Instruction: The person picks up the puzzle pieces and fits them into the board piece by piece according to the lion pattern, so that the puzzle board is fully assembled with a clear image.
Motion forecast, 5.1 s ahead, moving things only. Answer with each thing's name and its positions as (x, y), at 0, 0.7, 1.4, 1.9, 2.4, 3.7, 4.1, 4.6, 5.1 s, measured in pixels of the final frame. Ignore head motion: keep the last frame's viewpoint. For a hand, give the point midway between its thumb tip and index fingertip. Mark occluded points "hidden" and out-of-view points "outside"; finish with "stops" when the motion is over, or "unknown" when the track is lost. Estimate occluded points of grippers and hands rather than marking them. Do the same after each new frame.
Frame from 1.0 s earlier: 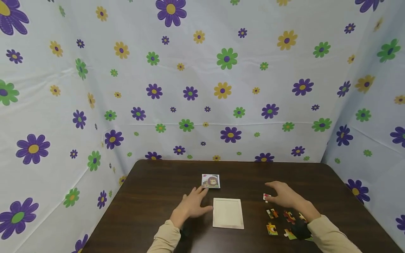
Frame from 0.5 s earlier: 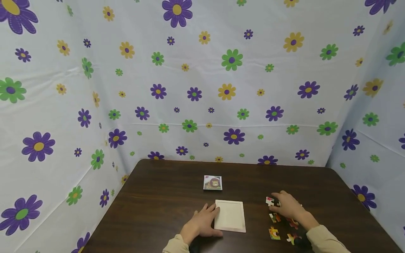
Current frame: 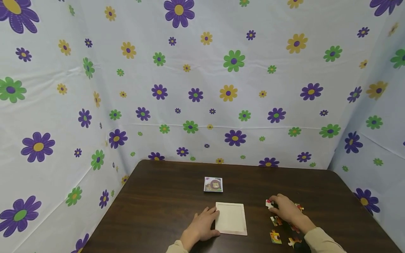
white puzzle piece with pink mark: (270, 204) (269, 203) (266, 202) (249, 193) (233, 196) (220, 207) stops
right hand: (270, 209) (268, 207) (266, 202) (251, 193) (234, 197) (223, 206) (222, 209) stops

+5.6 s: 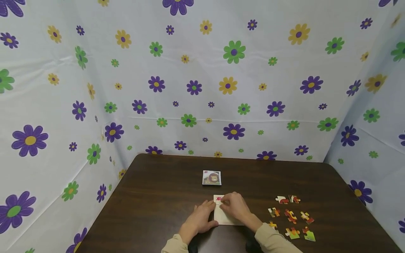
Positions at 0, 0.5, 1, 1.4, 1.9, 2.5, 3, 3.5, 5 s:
white puzzle piece with red-brown mane: (282, 200) (282, 200) (282, 200) (282, 200) (282, 200) (282, 200) (281, 199) (282, 198) (264, 187)
right hand: (221, 206) (222, 201) (249, 179) (272, 174) (279, 186) (280, 196) (279, 199) (282, 201) (266, 187)

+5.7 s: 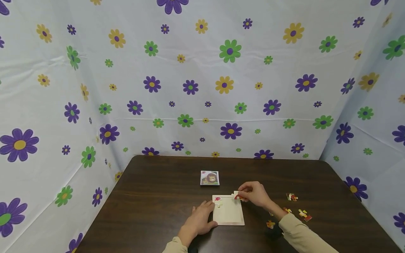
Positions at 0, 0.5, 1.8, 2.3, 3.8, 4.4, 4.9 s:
white puzzle piece with red-brown mane: (237, 195) (228, 201) stops
right hand: (239, 195) (231, 199) (226, 203) (230, 206) (228, 205) (241, 197) (270, 192)

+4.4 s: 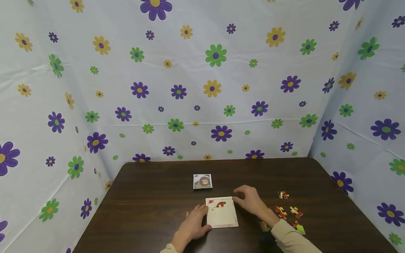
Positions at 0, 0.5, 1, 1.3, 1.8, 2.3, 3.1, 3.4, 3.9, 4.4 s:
puzzle piece with mane and dark leaves: (283, 195) (283, 195) (283, 195) (281, 193) (279, 193) (279, 193) (260, 186) (254, 189) (245, 194) (236, 198)
right hand: (234, 198) (261, 191) (277, 191) (279, 192) (278, 196) (276, 196) (260, 185) (253, 186) (243, 192) (235, 197)

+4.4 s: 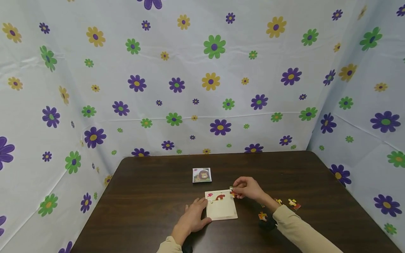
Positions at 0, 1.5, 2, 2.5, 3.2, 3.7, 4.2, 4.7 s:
puzzle piece with mane and dark leaves: (235, 192) (228, 195) stops
right hand: (234, 191) (226, 195) (227, 195) (223, 198) stops

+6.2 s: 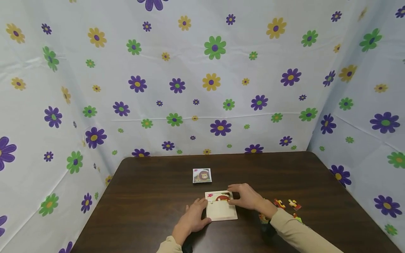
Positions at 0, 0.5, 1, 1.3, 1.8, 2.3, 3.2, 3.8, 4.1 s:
white, green and orange puzzle piece: (264, 202) (264, 202) (264, 202) (264, 202) (264, 201) (263, 200) (262, 197) (260, 198) (248, 195)
right hand: (228, 199) (241, 194) (254, 198) (260, 197) (264, 202) (266, 206) (263, 200) (262, 198) (250, 196)

